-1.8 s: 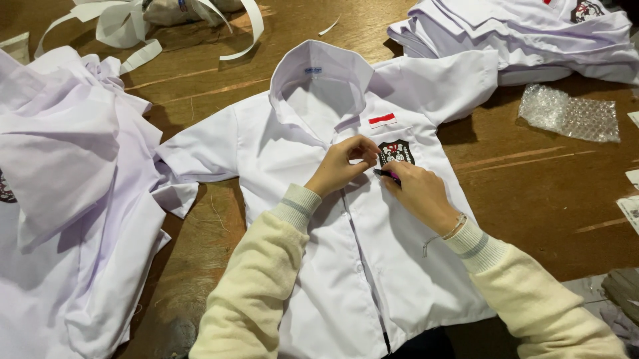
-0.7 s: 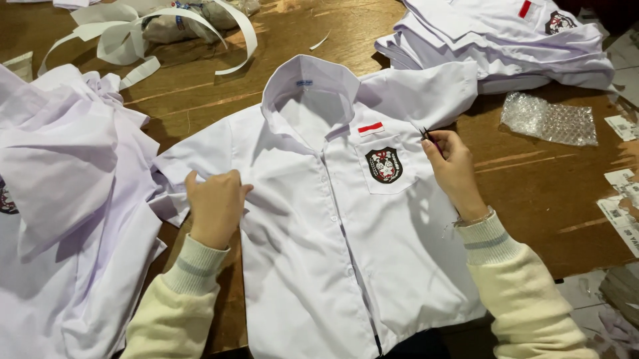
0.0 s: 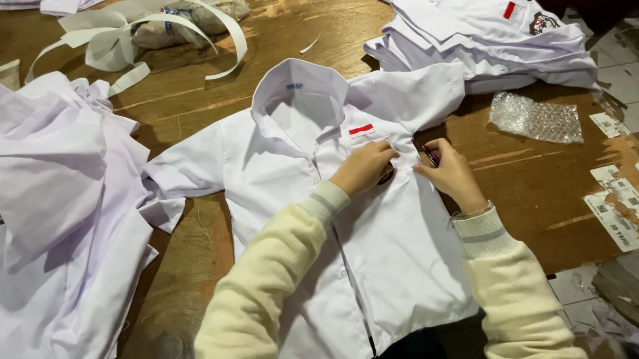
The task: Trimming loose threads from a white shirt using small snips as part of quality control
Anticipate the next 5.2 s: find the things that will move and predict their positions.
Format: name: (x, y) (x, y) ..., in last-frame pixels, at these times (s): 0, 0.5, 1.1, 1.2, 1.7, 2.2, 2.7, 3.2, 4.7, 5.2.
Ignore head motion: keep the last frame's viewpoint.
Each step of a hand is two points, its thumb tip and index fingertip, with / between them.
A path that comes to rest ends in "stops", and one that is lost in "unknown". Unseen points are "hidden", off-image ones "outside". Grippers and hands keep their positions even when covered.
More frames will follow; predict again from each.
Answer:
small black and purple thread snips: (431, 155) (425, 159) (426, 159) (425, 158) (423, 159) (423, 159) (421, 161) (423, 162) (380, 250) (401, 271)
left hand: (388, 169)/(394, 158) (397, 167)/(392, 160) (380, 137)/(382, 137) (372, 131)/(375, 131) (304, 93)/(304, 96) (139, 142)/(135, 140) (181, 207)/(177, 202) (209, 223)/(219, 211) (324, 138)/(315, 132) (333, 112)/(330, 105)
right hand: (415, 167)/(426, 146) (414, 174)/(422, 152) (413, 174)/(421, 153) (413, 174)/(421, 153) (414, 175)/(420, 154) (411, 175)/(420, 155) (412, 175)/(418, 154) (412, 174)/(420, 155) (361, 262)/(378, 245) (386, 280)/(399, 281)

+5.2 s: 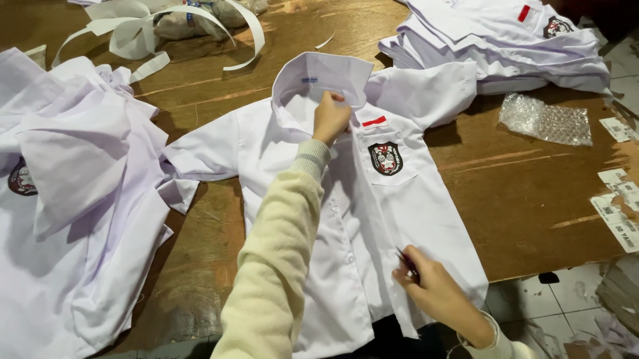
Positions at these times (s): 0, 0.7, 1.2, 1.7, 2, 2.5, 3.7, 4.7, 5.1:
small black and purple thread snips: (408, 264) (429, 269) (428, 266) (437, 257) (431, 248) (446, 238) (424, 202) (426, 203) (431, 206)
left hand: (347, 108)/(344, 101) (370, 137)/(375, 126) (395, 220)/(399, 211) (397, 246)/(394, 235) (400, 241)/(396, 234) (398, 233)/(395, 232) (398, 213)/(389, 215) (396, 219)/(389, 220) (395, 221)/(389, 221)
right hand: (393, 273)/(405, 273) (412, 277)/(431, 274) (409, 280)/(428, 270) (415, 268)/(430, 260) (410, 259)/(423, 251) (426, 247)/(440, 239) (402, 217)/(416, 204) (405, 217)/(421, 207) (417, 214)/(424, 196)

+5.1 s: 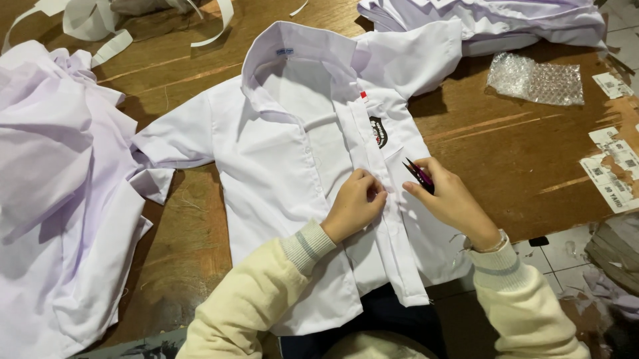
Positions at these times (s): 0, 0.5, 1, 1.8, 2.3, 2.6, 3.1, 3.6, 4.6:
small black and purple thread snips: (420, 177) (403, 177) (396, 181) (391, 174) (392, 174) (402, 172) (429, 225) (414, 227) (416, 226)
left hand: (385, 195)/(378, 195) (385, 195)/(380, 196) (386, 194)/(381, 193) (387, 195)/(381, 194) (386, 196)/(381, 195) (387, 197)/(384, 196) (396, 210)/(396, 209) stops
right hand: (406, 186)/(413, 167) (402, 186)/(397, 163) (395, 187)/(393, 173) (391, 180)/(390, 168) (391, 179)/(390, 169) (399, 182)/(396, 163) (421, 234)/(416, 214) (410, 237)/(405, 218) (409, 234)/(405, 222)

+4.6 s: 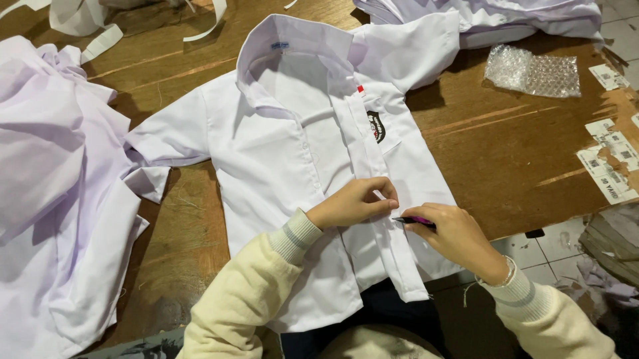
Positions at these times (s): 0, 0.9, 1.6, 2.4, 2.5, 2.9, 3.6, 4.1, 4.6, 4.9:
small black and purple thread snips: (413, 220) (431, 213) (432, 211) (414, 221) (412, 222) (408, 221) (411, 221) (418, 222) (424, 205) (413, 153)
left hand: (394, 207)/(396, 203) (166, 168)/(158, 170) (388, 231)/(387, 219) (389, 215)/(383, 208) (389, 216)/(384, 207) (388, 213)/(384, 207) (388, 215)/(384, 208) (213, 179)/(211, 177) (186, 164)/(180, 168) (306, 121)/(303, 105)
right hand: (407, 228)/(403, 216) (418, 222)/(415, 203) (417, 221)/(414, 200) (410, 233)/(406, 214) (408, 234)/(403, 215) (403, 230)/(400, 215) (404, 228)/(400, 217) (407, 231)/(402, 212) (412, 211)/(407, 195) (391, 168)/(393, 159)

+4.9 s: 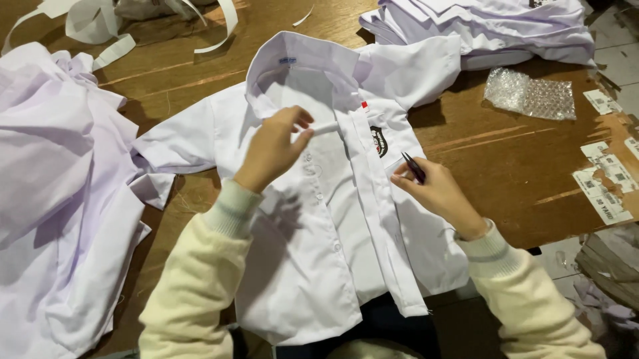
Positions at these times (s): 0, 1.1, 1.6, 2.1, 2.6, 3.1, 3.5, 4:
small black and purple thread snips: (414, 169) (394, 126) (395, 128) (398, 132) (386, 140) stops
left hand: (311, 134)/(309, 119) (383, 156)/(369, 162) (376, 154)/(371, 158) (372, 157)/(371, 156) (373, 157)/(372, 157) stops
right hand: (393, 182)/(395, 174) (377, 140)/(380, 135) (377, 142)/(380, 135) (390, 137)/(393, 124) (384, 146)/(384, 134) (381, 142)/(383, 134) stops

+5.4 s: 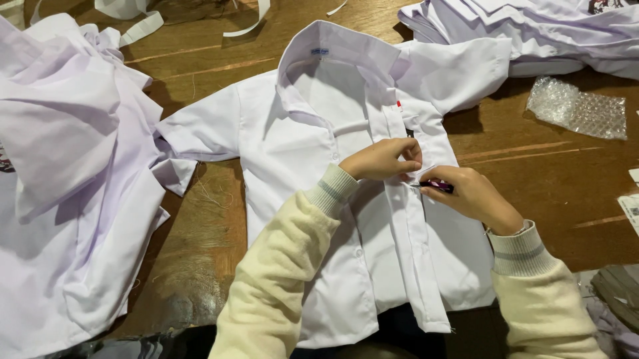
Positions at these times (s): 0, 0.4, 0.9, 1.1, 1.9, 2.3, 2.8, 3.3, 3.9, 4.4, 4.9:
small black and purple thread snips: (433, 184) (434, 185) (435, 182) (438, 176) (435, 174) (434, 175) (466, 142) (419, 101) (407, 94) (421, 91) (419, 92)
left hand: (421, 170)/(417, 165) (423, 170)/(418, 165) (423, 167)/(418, 164) (414, 138)/(412, 133) (182, 170)/(182, 171) (192, 171)/(189, 168) (277, 137)/(276, 119) (388, 121)/(389, 111) (372, 90)/(380, 78) (385, 74)/(406, 64) (389, 54)/(391, 48)
right hand: (423, 192)/(421, 179) (425, 193)/(421, 180) (427, 191)/(424, 178) (428, 180)/(427, 168) (426, 176)/(425, 166) (425, 178)/(425, 167) (442, 145)/(445, 139) (405, 110)/(406, 105) (393, 103)/(396, 97) (402, 107)/(402, 90) (398, 108)/(403, 99)

